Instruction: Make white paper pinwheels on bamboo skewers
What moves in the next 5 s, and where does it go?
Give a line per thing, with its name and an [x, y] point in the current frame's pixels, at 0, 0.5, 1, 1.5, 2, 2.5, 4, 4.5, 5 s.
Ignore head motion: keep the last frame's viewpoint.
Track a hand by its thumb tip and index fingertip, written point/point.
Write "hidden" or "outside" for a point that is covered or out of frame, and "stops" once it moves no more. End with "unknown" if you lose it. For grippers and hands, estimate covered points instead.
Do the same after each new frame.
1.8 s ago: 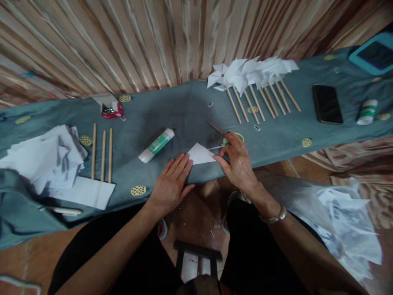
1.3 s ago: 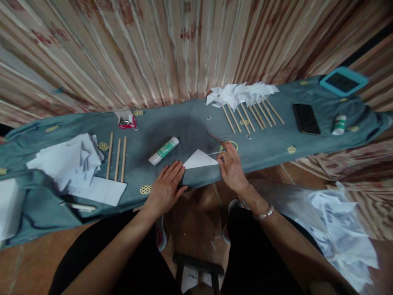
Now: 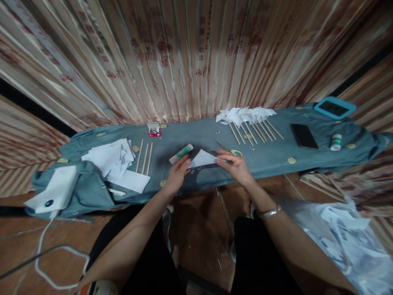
white creased paper square: [203, 159] [199, 161] [201, 163] [201, 163] [204, 157] [205, 154] [199, 145] stops
green-handled scissors: [230, 151] [230, 151] [230, 151] [230, 151] [228, 151] [228, 151] [218, 166] stops
left hand: [191, 160]/[191, 156] [191, 160]/[192, 161] [196, 163]/[195, 163] [203, 166]/[200, 169] [202, 158]/[199, 159] [203, 154]/[200, 156] [198, 146]/[195, 147] stops
right hand: [215, 160]/[214, 159] [213, 163]/[211, 160] [214, 164]/[212, 162] [223, 155]/[219, 153] [230, 155]/[233, 155] [233, 155]/[233, 153] [221, 173]/[215, 168] stops

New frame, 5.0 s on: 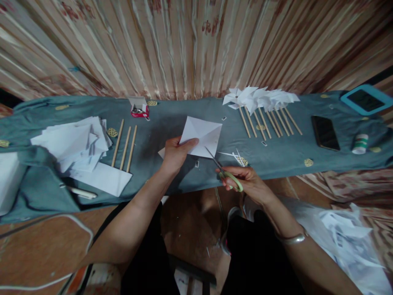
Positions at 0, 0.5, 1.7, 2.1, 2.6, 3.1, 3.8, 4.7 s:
white creased paper square: [201, 137] [204, 139] [205, 140] [204, 140] [221, 165] [217, 149] [196, 136] [200, 137]
green-handled scissors: [221, 169] [221, 168] [221, 169] [252, 160] [240, 151] [244, 143] [227, 166] [223, 174]
left hand: [199, 140]/[196, 140] [202, 142]/[199, 142] [203, 144]/[200, 142] [203, 145]/[199, 144] [220, 166]/[216, 163] [223, 161]/[220, 156] [200, 140]/[195, 139] [203, 142]/[199, 140]
right hand: [224, 181]/[218, 171] [223, 180]/[217, 170] [222, 181]/[216, 172] [257, 168]/[242, 162] [231, 166]/[233, 151] [227, 152]/[234, 144] [224, 174]/[218, 168] [221, 183]/[213, 178]

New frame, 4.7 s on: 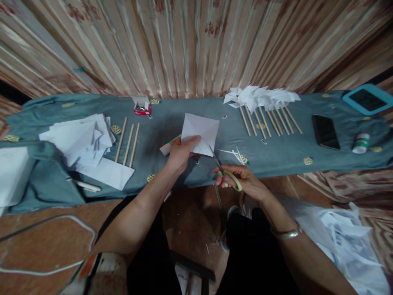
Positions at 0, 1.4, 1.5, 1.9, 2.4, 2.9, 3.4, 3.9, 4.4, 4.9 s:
white creased paper square: [200, 134] [203, 137] [203, 137] [204, 138] [204, 138] [206, 138] [206, 138] [208, 141] [223, 154] [222, 144]
green-handled scissors: [221, 169] [220, 168] [220, 168] [221, 167] [222, 167] [222, 168] [222, 168] [249, 149] [247, 143] [247, 142]
left hand: [203, 139]/[199, 137] [205, 141]/[201, 139] [205, 141]/[201, 139] [207, 143]/[203, 141] [205, 145]/[204, 142] [206, 146]/[203, 143] [206, 145]/[203, 143] [209, 148]/[206, 146] [218, 154]/[214, 141] [219, 149]/[214, 153]
right hand: [220, 178]/[212, 174] [218, 180]/[212, 172] [218, 180]/[212, 172] [218, 179]/[213, 172] [218, 179]/[213, 171] [219, 177]/[213, 171] [218, 179]/[213, 172] [247, 156]/[237, 154] [234, 153]/[238, 146] [231, 152]/[234, 144]

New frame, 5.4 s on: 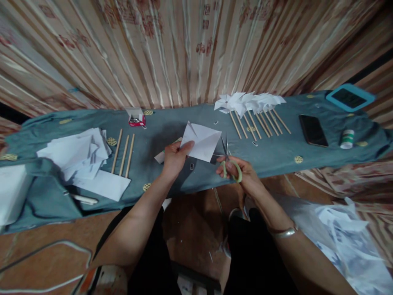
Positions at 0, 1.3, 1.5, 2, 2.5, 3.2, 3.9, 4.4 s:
white creased paper square: [201, 142] [201, 141] [201, 141] [203, 142] [204, 143] [204, 144] [202, 142] [205, 148]
green-handled scissors: [228, 160] [215, 173] [215, 171] [215, 171] [216, 172] [216, 172] [216, 177] [251, 153]
left hand: [194, 143]/[193, 148] [194, 143]/[192, 151] [194, 142]/[192, 150] [196, 144]/[193, 153] [196, 145]/[195, 153] [197, 145]/[196, 153] [194, 144]/[192, 151] [198, 150]/[194, 156]
right hand: [224, 163]/[218, 163] [213, 182]/[208, 180] [212, 183]/[209, 179] [211, 181]/[209, 178] [211, 181]/[209, 178] [210, 181]/[209, 177] [210, 184]/[207, 181] [243, 160]/[238, 156]

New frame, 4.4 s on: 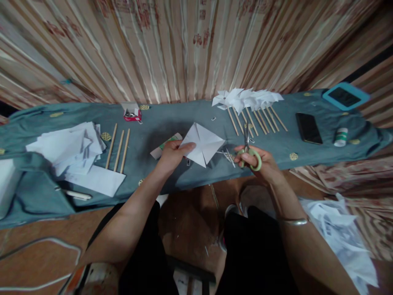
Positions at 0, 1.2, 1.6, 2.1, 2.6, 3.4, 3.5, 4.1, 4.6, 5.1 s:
white creased paper square: [202, 144] [205, 141] [202, 138] [200, 140] [189, 134] [194, 136] [194, 135] [196, 138] stops
green-handled scissors: [247, 149] [233, 138] [224, 140] [220, 146] [208, 175] [208, 171] stops
left hand: [195, 145]/[190, 152] [213, 156]/[210, 157] [201, 148]/[198, 149] [195, 144]/[192, 145] [185, 137]/[182, 138] [190, 140]/[187, 141] [189, 140]/[186, 141] [191, 142]/[188, 143] stops
right hand: [239, 156]/[234, 152] [218, 144]/[224, 139] [208, 148]/[216, 141] [206, 154]/[211, 148] [204, 181]/[199, 181] [203, 176]/[200, 179] [202, 177]/[200, 179] [202, 177]/[200, 178] stops

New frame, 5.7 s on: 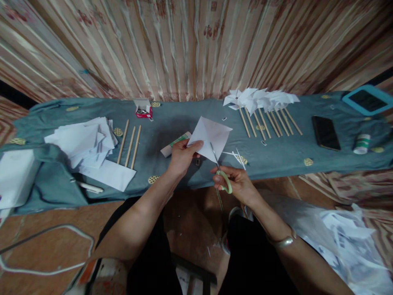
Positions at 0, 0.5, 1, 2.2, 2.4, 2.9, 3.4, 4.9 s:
white creased paper square: [210, 139] [209, 138] [206, 135] [213, 153] stops
green-handled scissors: [219, 169] [219, 168] [218, 173] [239, 146] stops
green and white glue stick: [175, 144] [175, 144] [175, 144] [175, 144] [179, 143] [175, 143] [194, 150] [232, 140]
left hand: [205, 143]/[202, 144] [204, 142]/[201, 143] [202, 141]/[199, 141] [203, 154]/[202, 141] [188, 148]/[189, 141] [173, 150]/[174, 143] [191, 153]/[191, 150] [185, 149]/[190, 139]
right hand: [211, 180]/[212, 176] [210, 180]/[212, 176] [210, 183]/[209, 177] [240, 150]/[247, 145] [238, 149]/[244, 148] [235, 149]/[241, 148] [194, 151]/[193, 149] [228, 140]/[228, 144]

